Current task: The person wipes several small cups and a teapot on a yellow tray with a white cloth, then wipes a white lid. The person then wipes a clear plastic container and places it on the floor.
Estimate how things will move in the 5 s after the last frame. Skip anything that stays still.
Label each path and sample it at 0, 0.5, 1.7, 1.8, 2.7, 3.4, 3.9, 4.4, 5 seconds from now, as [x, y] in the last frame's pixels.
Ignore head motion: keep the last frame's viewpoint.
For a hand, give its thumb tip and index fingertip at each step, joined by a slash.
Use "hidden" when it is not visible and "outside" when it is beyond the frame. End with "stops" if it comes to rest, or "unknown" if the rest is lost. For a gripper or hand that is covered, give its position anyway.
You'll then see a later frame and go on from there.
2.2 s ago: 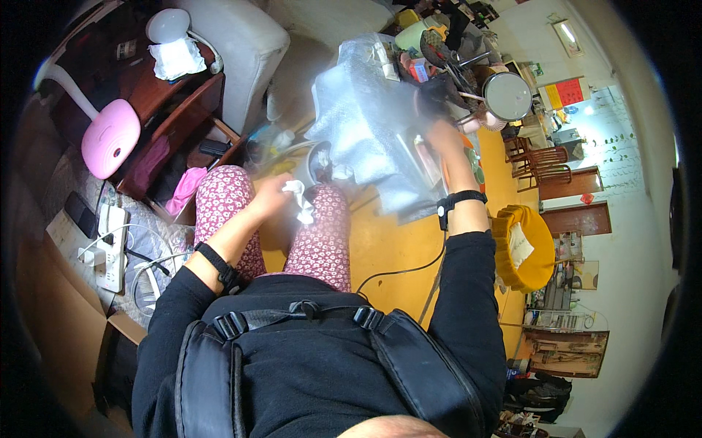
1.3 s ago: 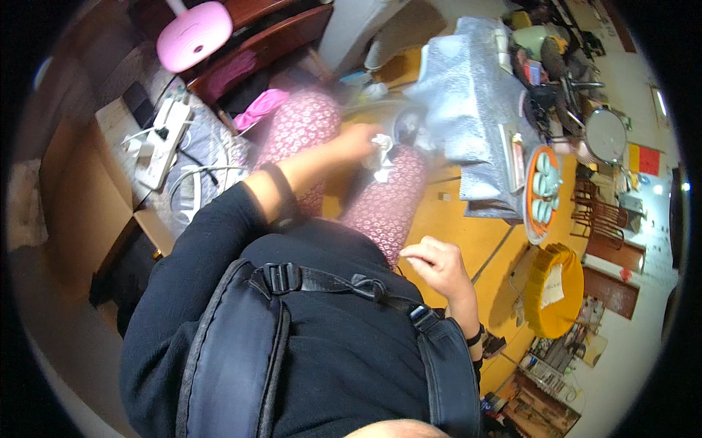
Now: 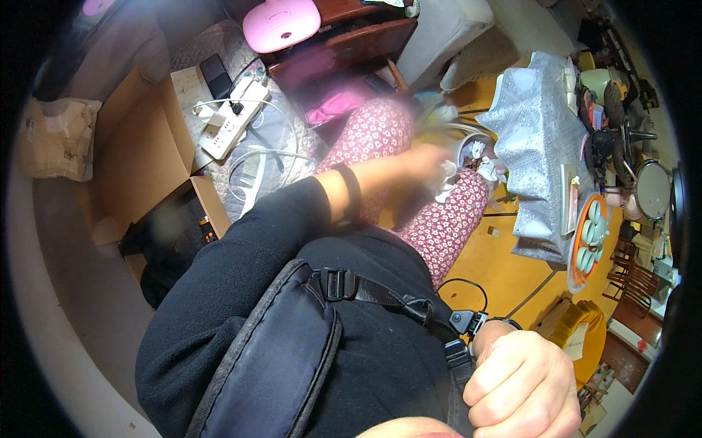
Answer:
left hand: [437, 173]/[448, 166] [437, 173]/[450, 166] [433, 170]/[445, 163] [434, 170]/[446, 163] [439, 173]/[449, 164] [432, 165]/[443, 160] [434, 168]/[446, 163] [453, 180]/[452, 172] [448, 176]/[448, 169]
right hand: outside outside [598, 178]/[609, 176] [598, 178]/[608, 175] [568, 103]/[573, 90] [589, 170]/[591, 165] [592, 171]/[596, 177] [537, 196]/[540, 199] [596, 187]/[597, 189]

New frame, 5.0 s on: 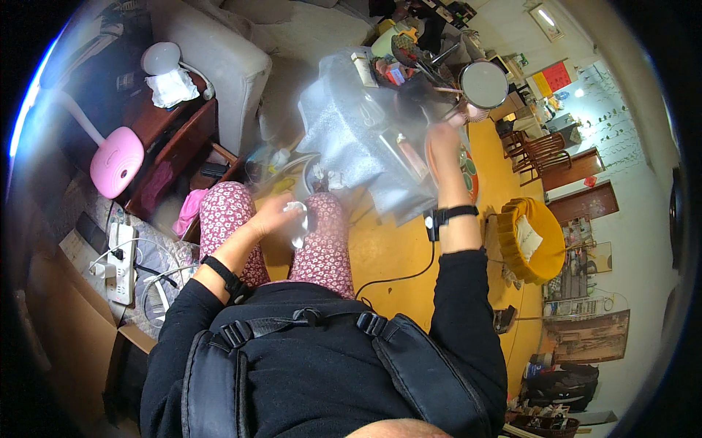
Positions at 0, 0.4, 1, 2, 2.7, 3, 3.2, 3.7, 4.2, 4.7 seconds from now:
crumpled white cloth: [297, 221] [298, 222] [300, 224] [290, 229] [270, 233] [273, 234] [280, 234] [281, 233] [285, 240] [281, 235]
clear plastic box with blue and white label: [370, 111] [370, 111] [362, 107] [370, 106] [292, 194] [294, 186] [296, 184] [295, 188] stops
left hand: [299, 211]/[297, 206] [300, 213]/[298, 207] [299, 216]/[299, 206] [292, 196]/[291, 205] [280, 192]/[284, 175] [276, 194]/[280, 184] [276, 197]/[279, 187] [274, 198]/[274, 185] [284, 203]/[284, 191] [276, 198]/[278, 187]
right hand: [429, 126]/[432, 126] [410, 111]/[415, 103] [359, 127]/[364, 105] [369, 116]/[372, 96] [308, 187]/[294, 177] [312, 195]/[310, 183] [301, 204]/[299, 202] [292, 218]/[289, 205] [297, 219]/[291, 215] [294, 213]/[290, 207]

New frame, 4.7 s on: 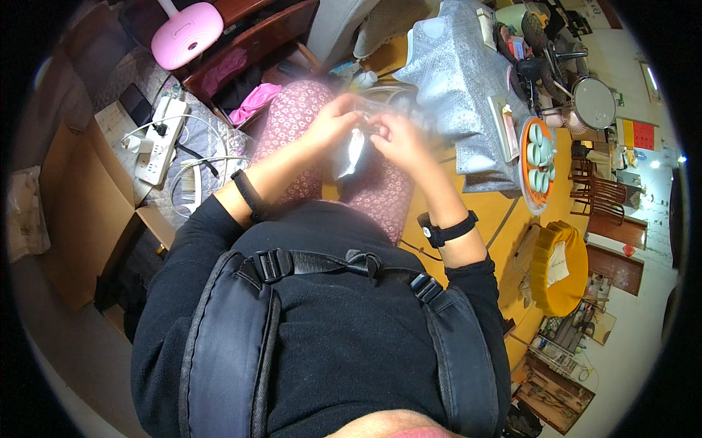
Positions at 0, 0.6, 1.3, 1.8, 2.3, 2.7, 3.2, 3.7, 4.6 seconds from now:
crumpled white cloth: [352, 153] [357, 155] [354, 154] [357, 153] [353, 153] [351, 149] [358, 174] [311, 115] [291, 113]
clear plastic box with blue and white label: [381, 112] [381, 112] [380, 110] [380, 110] [379, 108] [382, 108] [389, 127] [338, 73] [321, 76]
left hand: [361, 113]/[366, 104] [366, 118]/[370, 107] [362, 115]/[366, 106] [365, 116]/[370, 106] [361, 113]/[366, 103] [356, 108]/[360, 99] [370, 139]/[375, 131] [322, 72]/[323, 48] [295, 68]/[302, 64]
right hand: [375, 136]/[372, 128] [371, 138]/[371, 127] [372, 138]/[373, 134] [375, 127]/[373, 119] [373, 126]/[375, 121] [402, 116]/[406, 116] [422, 131]/[420, 129] [413, 116]/[412, 105] [349, 86]/[348, 86]

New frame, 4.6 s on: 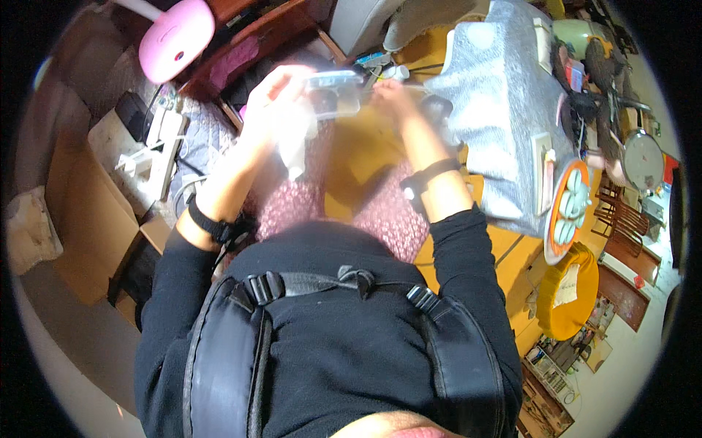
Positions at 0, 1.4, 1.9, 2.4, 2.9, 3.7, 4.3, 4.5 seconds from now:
crumpled white cloth: [294, 139] [268, 121] [269, 121] [278, 111] [289, 122] [307, 133] [304, 178] [302, 176]
clear plastic box with blue and white label: [332, 93] [263, 103] [263, 105] [279, 92] [307, 68] [335, 78] [353, 131] [343, 127]
left hand: [299, 84]/[310, 75] [250, 94]/[242, 93] [254, 95]/[239, 94] [263, 84]/[258, 85] [286, 72]/[292, 62] [309, 77]/[319, 65] [339, 133]/[346, 110] [336, 134]/[339, 120]
right hand: [374, 88]/[373, 87] [354, 132]/[358, 130] [351, 124]/[356, 124] [348, 127]/[353, 123] [363, 79]/[361, 74] [387, 59]/[361, 75] [375, 116]/[363, 119] [396, 120]/[386, 116]

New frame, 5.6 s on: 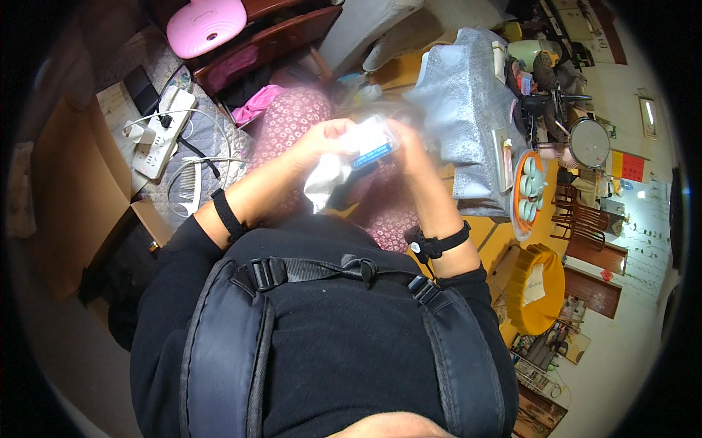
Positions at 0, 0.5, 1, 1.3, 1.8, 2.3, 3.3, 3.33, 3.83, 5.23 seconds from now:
crumpled white cloth: [325, 182] [323, 177] [316, 171] [317, 181] [309, 184] [308, 164] [300, 156] [301, 152] [312, 135] [334, 157]
clear plastic box with blue and white label: [369, 141] [363, 135] [352, 125] [356, 140] [357, 152] [440, 102] hidden hidden hidden [508, 109]
left hand: [357, 151]/[360, 139] [347, 139]/[351, 132] [342, 133]/[340, 127] [350, 153]/[347, 139] [343, 161]/[342, 142] [336, 129]/[337, 104] [300, 126]/[311, 118] [299, 126]/[311, 118] [304, 134]/[308, 121] [345, 115]/[343, 107]
right hand: [373, 135]/[375, 135] [381, 128]/[367, 142] [381, 134]/[390, 101] [354, 146]/[366, 112] [350, 160]/[350, 132] [440, 118]/[447, 101] [344, 143]/[344, 139] [345, 145]/[345, 138] [343, 139]/[357, 125] [378, 103]/[350, 105]

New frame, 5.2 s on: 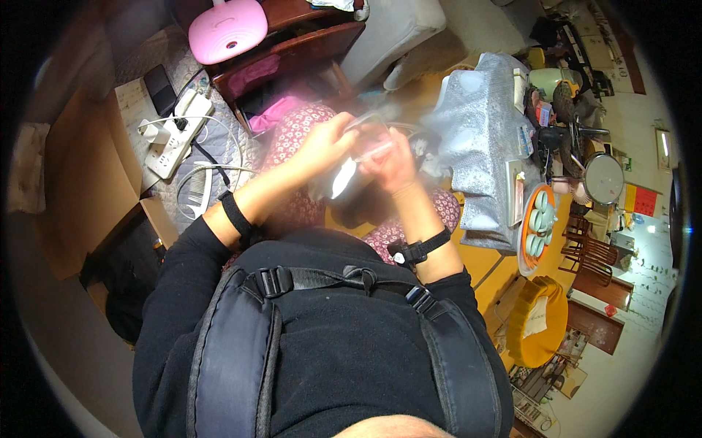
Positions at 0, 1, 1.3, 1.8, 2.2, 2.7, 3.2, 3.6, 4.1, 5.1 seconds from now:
crumpled white cloth: [343, 177] [309, 187] [328, 192] [323, 207] [332, 208] [312, 198] [307, 201] [296, 170] [317, 168] [323, 170]
small clear plastic container: [372, 140] [357, 183] [364, 160] [370, 177] [376, 157] [355, 157] [348, 157] [332, 124] [322, 149] [336, 149]
left hand: [358, 136]/[357, 128] [363, 161]/[353, 149] [364, 154]/[360, 152] [368, 164]/[368, 182] [363, 170]/[366, 163] [346, 167]/[353, 155] [343, 162]/[350, 155] [321, 134]/[319, 128] [312, 155]/[311, 137] [323, 155]/[324, 137]
right hand: [393, 127]/[364, 127] [367, 151]/[349, 175] [385, 148]/[359, 141] [394, 165]/[374, 137] [367, 151]/[364, 145] [370, 161]/[382, 135] [355, 169]/[358, 142] [381, 102]/[370, 102] [353, 152]/[351, 154] [361, 123]/[363, 124]

